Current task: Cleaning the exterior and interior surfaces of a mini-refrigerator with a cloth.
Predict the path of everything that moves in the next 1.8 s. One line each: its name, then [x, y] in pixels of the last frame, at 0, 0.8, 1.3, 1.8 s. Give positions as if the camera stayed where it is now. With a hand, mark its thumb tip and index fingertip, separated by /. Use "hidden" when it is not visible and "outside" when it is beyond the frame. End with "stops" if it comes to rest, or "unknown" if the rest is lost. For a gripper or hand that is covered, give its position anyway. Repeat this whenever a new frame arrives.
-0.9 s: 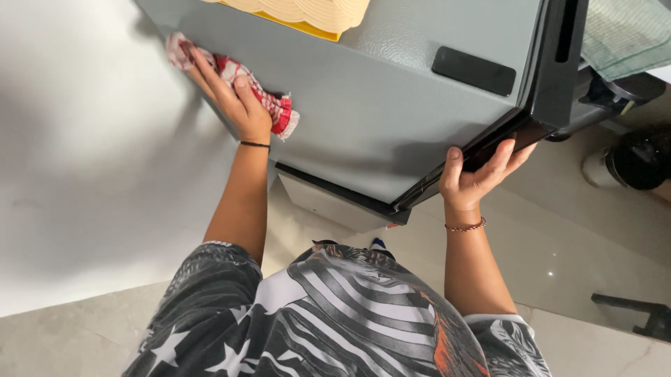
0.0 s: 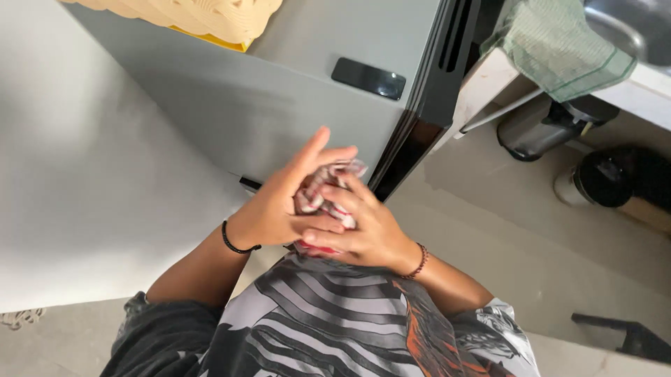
red and white checkered cloth: [327, 199] outside [389, 7] outside
left hand: [338, 218]/[327, 131] [475, 140]/[461, 95] [470, 145]/[448, 97] [479, 139]/[458, 93]
right hand: [317, 257]/[309, 234] outside [388, 38]/[362, 11] outside/[525, 1]

